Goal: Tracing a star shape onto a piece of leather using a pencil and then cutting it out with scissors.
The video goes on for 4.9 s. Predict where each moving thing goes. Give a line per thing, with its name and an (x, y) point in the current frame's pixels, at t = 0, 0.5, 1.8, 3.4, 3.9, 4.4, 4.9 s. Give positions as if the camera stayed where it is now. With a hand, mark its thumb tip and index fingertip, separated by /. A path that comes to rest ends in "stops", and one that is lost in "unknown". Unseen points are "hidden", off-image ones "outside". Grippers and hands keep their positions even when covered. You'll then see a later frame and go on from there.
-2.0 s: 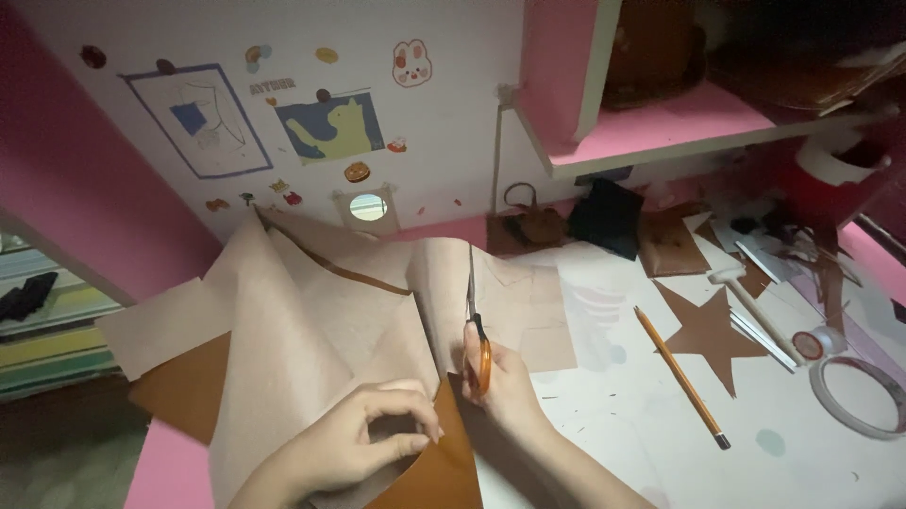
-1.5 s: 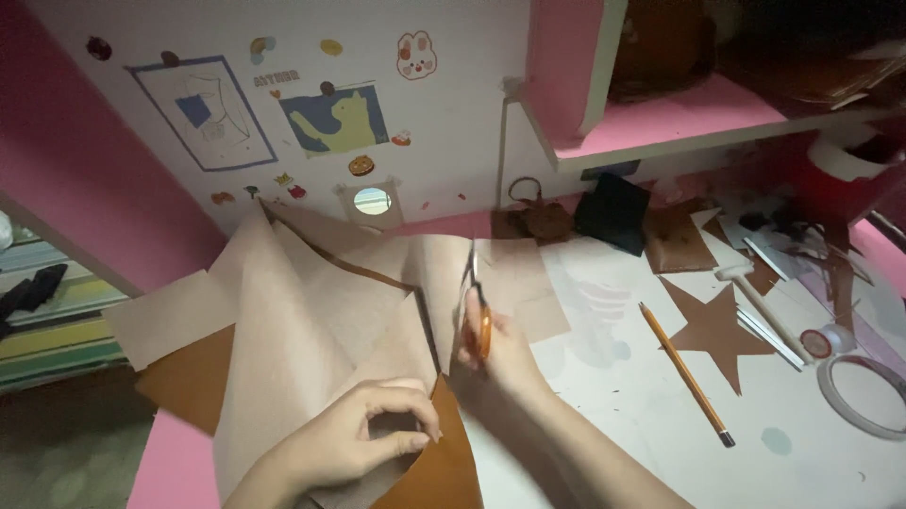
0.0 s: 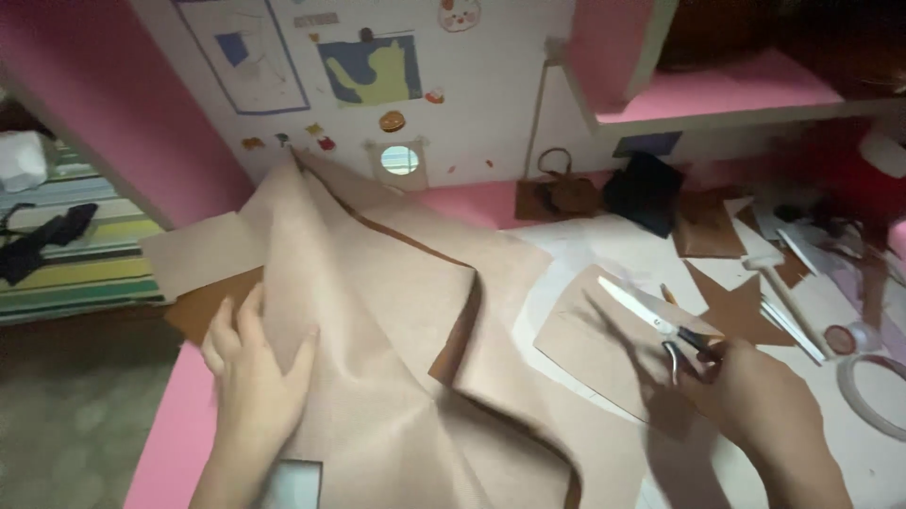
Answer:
orange-handled scissors: (668, 331) (637, 339) (643, 336) stops
large brown leather sheet: (382, 346) (392, 339) (359, 303) (469, 314) (322, 246) (332, 237) (353, 263)
left hand: (313, 333)/(259, 290) (386, 373)/(385, 296) (215, 355)/(187, 303) (362, 329)/(370, 299) (237, 265)/(207, 258) (363, 270)/(328, 200) (322, 231)/(303, 243)
right hand: (677, 372)/(713, 386) (620, 348)/(615, 346) (476, 451)/(487, 381) (557, 395)/(568, 333) (455, 338)/(474, 280) (429, 376)/(437, 302) (260, 419)/(225, 407)

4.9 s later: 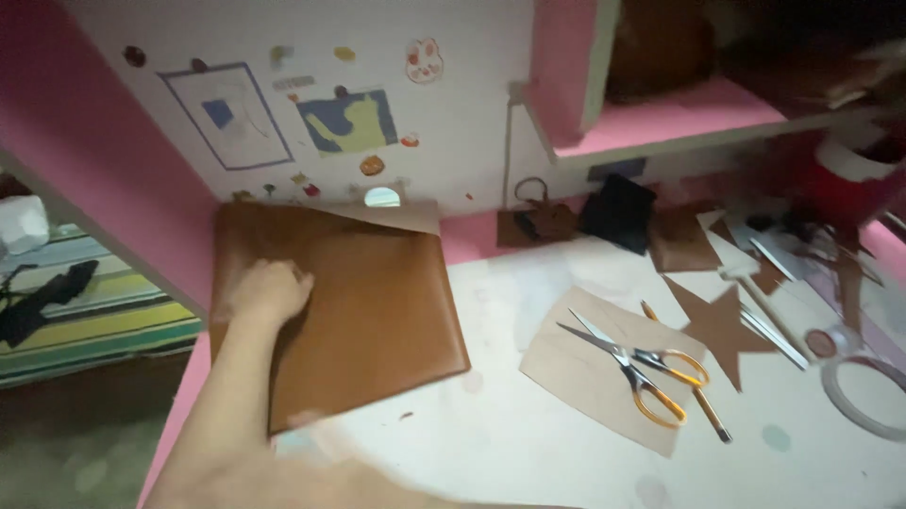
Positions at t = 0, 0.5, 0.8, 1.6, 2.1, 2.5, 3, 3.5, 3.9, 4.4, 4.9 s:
orange-handled scissors: (627, 359) (627, 359) (627, 359) (626, 358) (676, 379) (689, 404) (677, 375) (650, 387) (696, 381) (704, 359) (725, 351)
large brown leather sheet: (340, 308) (352, 305) (355, 298) stops
leather piece with traced star: (612, 368) (612, 368) (612, 368) (609, 364) (573, 376) (554, 333) (545, 352) (526, 351) (542, 369) (558, 374) (538, 359)
left hand: (312, 277)/(295, 290) (298, 262)/(297, 283) (317, 269)/(298, 308) (561, 378)/(532, 330) (525, 369)/(528, 359) (495, 348)/(494, 316) (460, 346)/(477, 304) (515, 375)/(506, 335) (516, 386)/(516, 338) (526, 385)/(511, 343) (514, 376)/(514, 356)

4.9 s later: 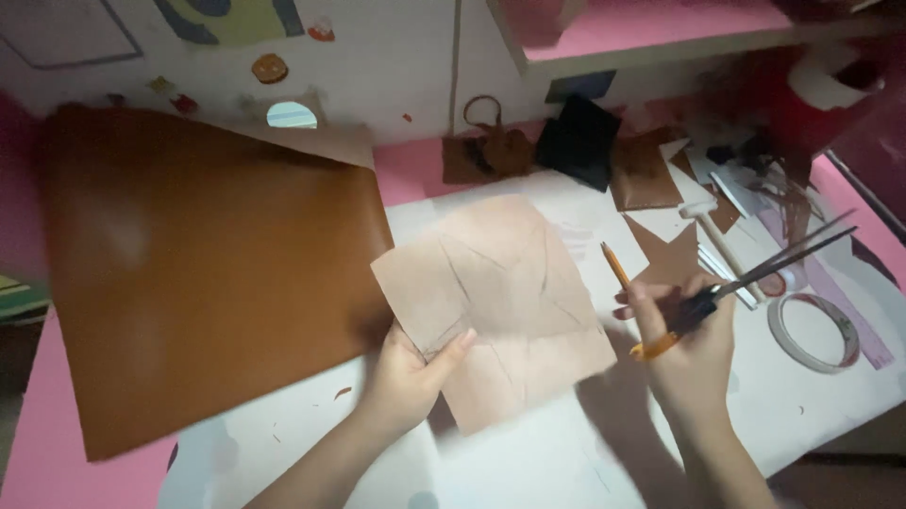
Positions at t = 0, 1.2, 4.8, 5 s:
orange-handled scissors: (709, 297) (564, 437) (541, 389) (539, 382)
leather piece with traced star: (495, 311) (444, 262) (449, 278) (452, 277)
left hand: (468, 333)/(467, 308) (439, 313)/(431, 273) (465, 334)/(444, 294) (466, 337)/(454, 305)
right hand: (634, 295)/(675, 297) (552, 498)/(524, 452) (575, 426)/(502, 412) (564, 414)/(516, 404)

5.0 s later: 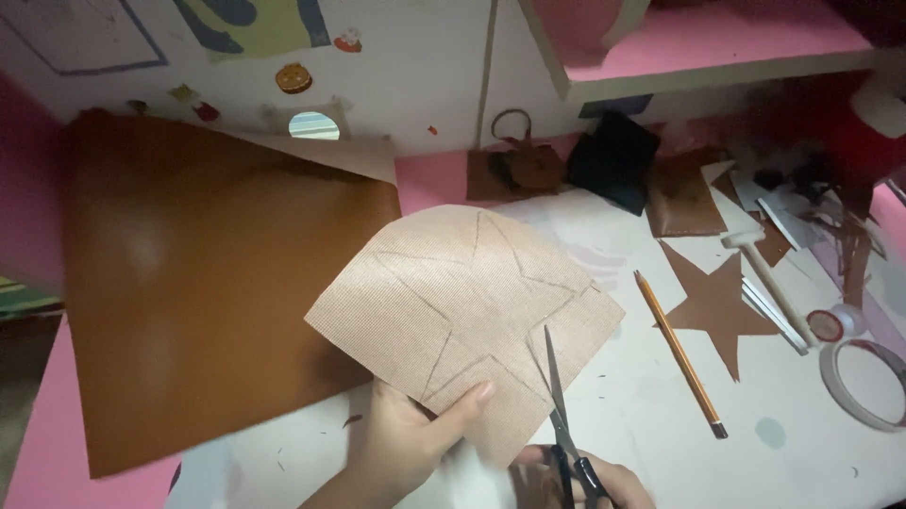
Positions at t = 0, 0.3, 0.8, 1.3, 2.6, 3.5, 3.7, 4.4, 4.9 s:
orange-handled scissors: (563, 437) (563, 439) (561, 442) (559, 440) (558, 430) (565, 429) (565, 428) (563, 427) (618, 437)
leather piece with traced star: (473, 318) (470, 321) (468, 314) (464, 311) (475, 324) (480, 333) (481, 333) (477, 335) (533, 336)
left hand: (486, 387)/(474, 348) (484, 386)/(476, 359) (482, 383)/(477, 350) (480, 380)/(471, 341) (489, 398)/(487, 374) (497, 402)/(491, 360) (498, 401)/(492, 363) (495, 400)/(489, 357) (460, 383)/(460, 338)
right hand: (591, 480)/(537, 457) (576, 485)/(529, 455) (569, 483)/(520, 460) (561, 483)/(518, 458) (583, 476)/(525, 478) (582, 467)/(541, 466) (582, 467)/(534, 478) (575, 468)/(517, 456) (618, 465)/(587, 477)

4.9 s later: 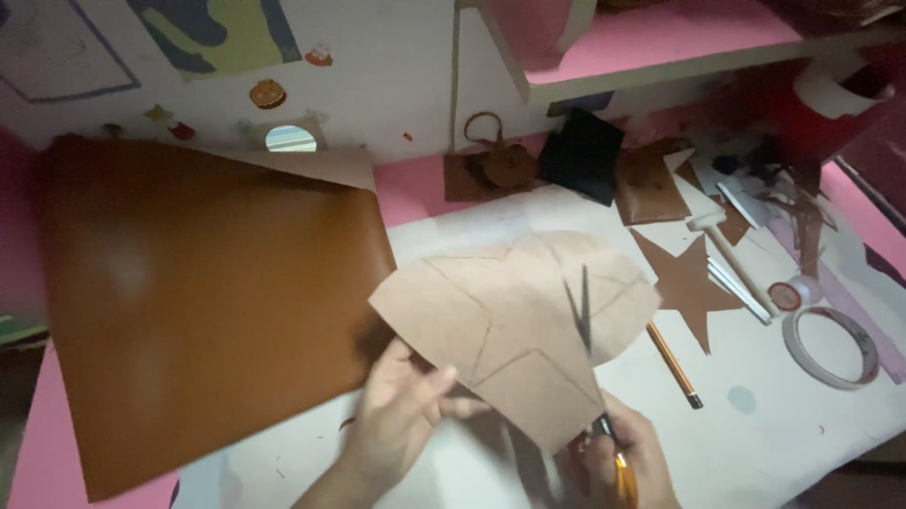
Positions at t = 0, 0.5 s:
orange-handled scissors: (600, 409) (628, 407)
leather piece with traced star: (517, 322) (535, 319)
left hand: (451, 372)/(448, 330) (499, 385)/(502, 364)
right hand: (600, 433)/(576, 450) (640, 423)/(604, 436)

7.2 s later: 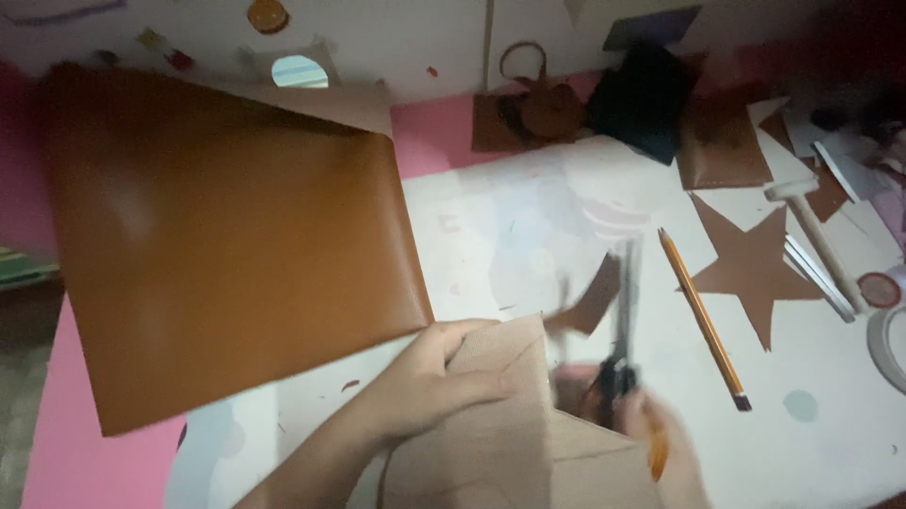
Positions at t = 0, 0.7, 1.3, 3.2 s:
orange-handled scissors: (619, 361) (668, 289) (714, 296) (563, 470)
leather piece with traced star: (495, 431) (468, 426) (458, 380) (419, 291)
left hand: (516, 382)/(522, 356) (512, 387)/(502, 341) (281, 281)/(458, 243) (494, 352)/(497, 367)
right hand: (636, 380)/(578, 366) (589, 315)/(638, 312) (593, 378)/(679, 342) outside/(496, 498)

